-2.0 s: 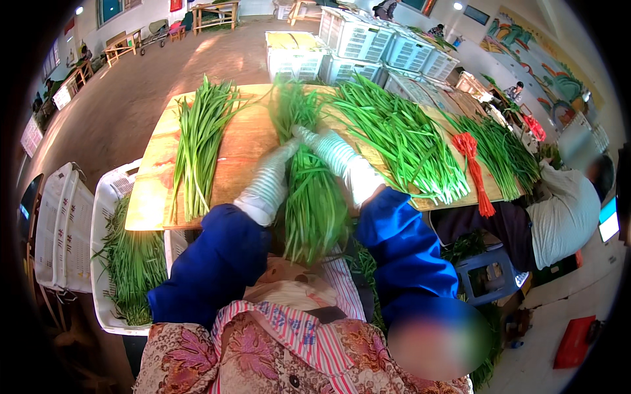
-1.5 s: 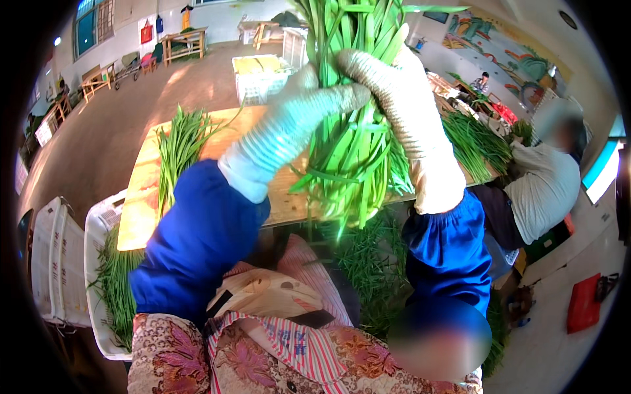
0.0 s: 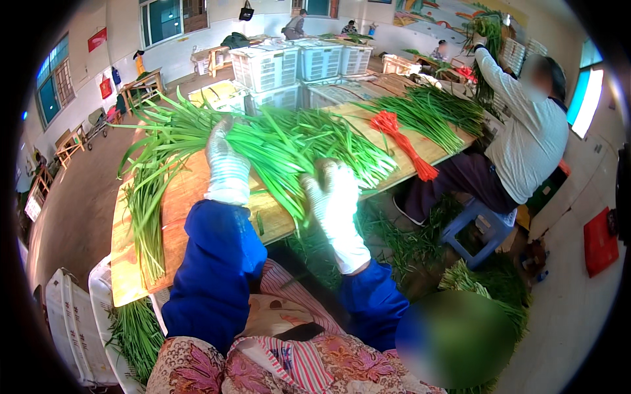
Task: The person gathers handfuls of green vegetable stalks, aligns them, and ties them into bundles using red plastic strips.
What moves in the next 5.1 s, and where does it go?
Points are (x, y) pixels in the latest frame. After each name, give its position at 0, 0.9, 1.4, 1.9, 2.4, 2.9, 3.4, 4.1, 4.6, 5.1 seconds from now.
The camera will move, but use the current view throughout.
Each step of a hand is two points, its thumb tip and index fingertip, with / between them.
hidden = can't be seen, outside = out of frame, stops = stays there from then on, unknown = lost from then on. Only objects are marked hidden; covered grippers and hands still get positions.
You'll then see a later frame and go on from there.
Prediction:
bunch of green chive stalks: (246, 143) (227, 157) (228, 171) (231, 177) (232, 180) (237, 181) (269, 178) (225, 179) (223, 182) (227, 187)
left hand: (224, 117)/(230, 115) (196, 127)/(199, 126) (195, 132)/(199, 129) (189, 134)/(196, 129) (180, 132)/(193, 127) (190, 132)/(203, 123) (221, 106)/(234, 111) (186, 157)/(190, 155) (183, 156)/(188, 153) (189, 161)/(192, 162)
right hand: (304, 181)/(322, 164) (287, 202)/(302, 203) (355, 222)/(365, 211) (370, 248)/(374, 241) (360, 248)/(365, 245) (339, 224)/(343, 222) (368, 221)/(333, 221) (363, 257)/(373, 234) (359, 253)/(352, 252) (292, 268)/(285, 268)

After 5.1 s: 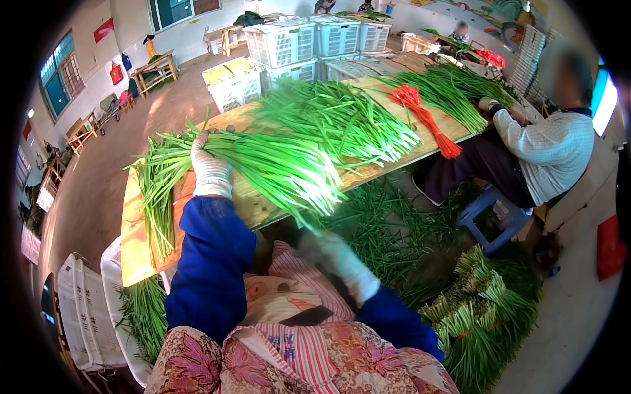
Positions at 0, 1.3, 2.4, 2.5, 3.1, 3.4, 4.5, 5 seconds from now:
bunch of green chive stalks: (245, 158) (244, 167) (254, 175) (254, 176) (241, 173) (240, 173) (218, 159) (228, 128)
left hand: (205, 132)/(208, 133) (202, 129)/(212, 123) (221, 134)/(224, 135) (220, 135)/(222, 136) (202, 144)/(205, 145) (201, 145)/(205, 144) (200, 111)/(210, 105) (231, 78)/(235, 77)
right hand: (310, 243)/(303, 243) (330, 197)/(333, 186) (341, 226)/(347, 221) (344, 227)/(351, 223) (321, 236)/(315, 233) (355, 247)/(363, 233) (278, 223)/(298, 144) (248, 153)/(243, 141)

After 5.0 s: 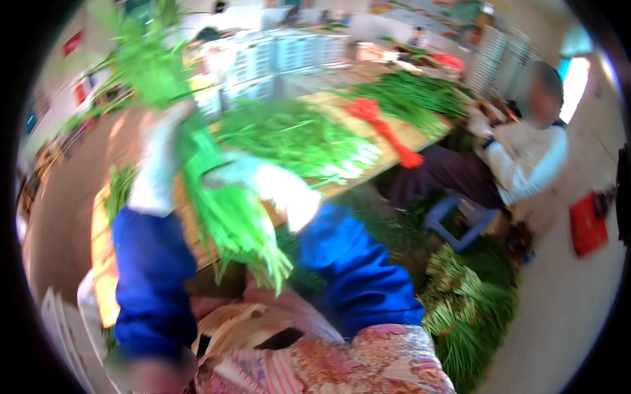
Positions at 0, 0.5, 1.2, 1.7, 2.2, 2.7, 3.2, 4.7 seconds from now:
bunch of green chive stalks: (197, 158) (223, 184) (204, 182) (204, 182) (204, 182) (204, 182) (204, 182) (205, 196)
left hand: (199, 105)/(203, 103) (202, 130)/(193, 128) (226, 231)/(222, 213) (228, 181)/(233, 174) (249, 192)/(244, 169) (232, 200)/(229, 183) (238, 244)/(238, 232) (202, 198)/(207, 192)
right hand: (219, 182)/(213, 168) (263, 198)/(262, 177) (268, 196)/(272, 181) (261, 195)/(264, 192) (316, 203)/(316, 208) (366, 227)/(363, 216) (272, 199)/(271, 201) (197, 195)/(215, 183)

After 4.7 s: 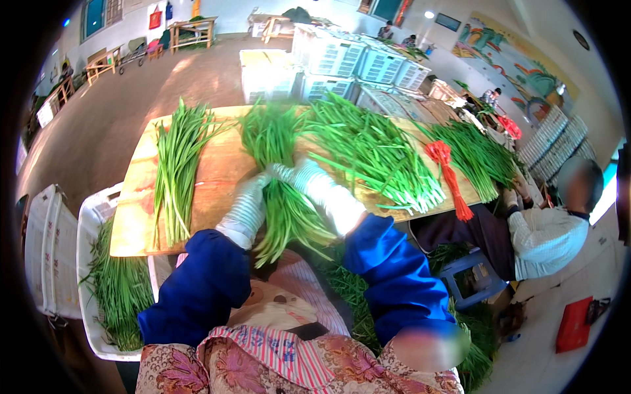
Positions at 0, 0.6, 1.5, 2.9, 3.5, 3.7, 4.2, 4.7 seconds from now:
bunch of green chive stalks: (278, 172) (335, 148) (364, 160) (313, 149) (311, 134) (305, 139) (306, 146) (274, 167)
left hand: (267, 172)/(272, 168) (337, 165)/(342, 140) (376, 138)/(375, 137) (309, 116)/(315, 114) (312, 108)/(309, 104) (304, 109)/(304, 109) (311, 118)/(314, 116) (264, 114)/(276, 111)
right hand: (267, 167)/(282, 162) (330, 151)/(329, 125) (432, 157)/(425, 148) (361, 210)/(371, 213) (372, 234)/(373, 226) (387, 254)/(391, 253) (352, 228)/(346, 213) (414, 269)/(410, 261)

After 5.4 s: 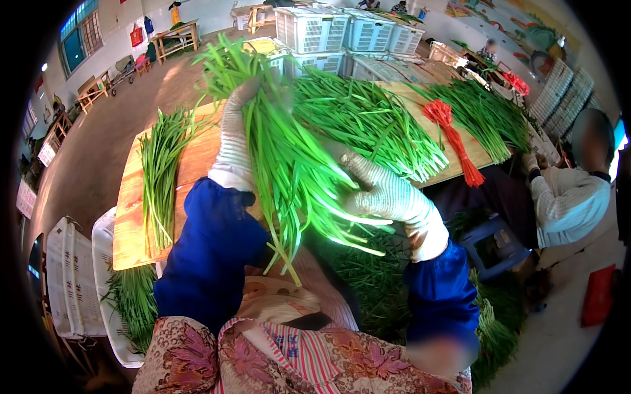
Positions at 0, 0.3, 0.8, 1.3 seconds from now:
bunch of green chive stalks: (278, 143) (238, 160) (287, 141) (271, 147)
left hand: (252, 80)/(276, 75) (219, 106)/(247, 81) (270, 104)/(283, 103) (274, 214)/(284, 194)
right hand: (348, 185)/(330, 155) (311, 182)/(302, 169) (334, 181)/(331, 151) (331, 194)/(318, 176)

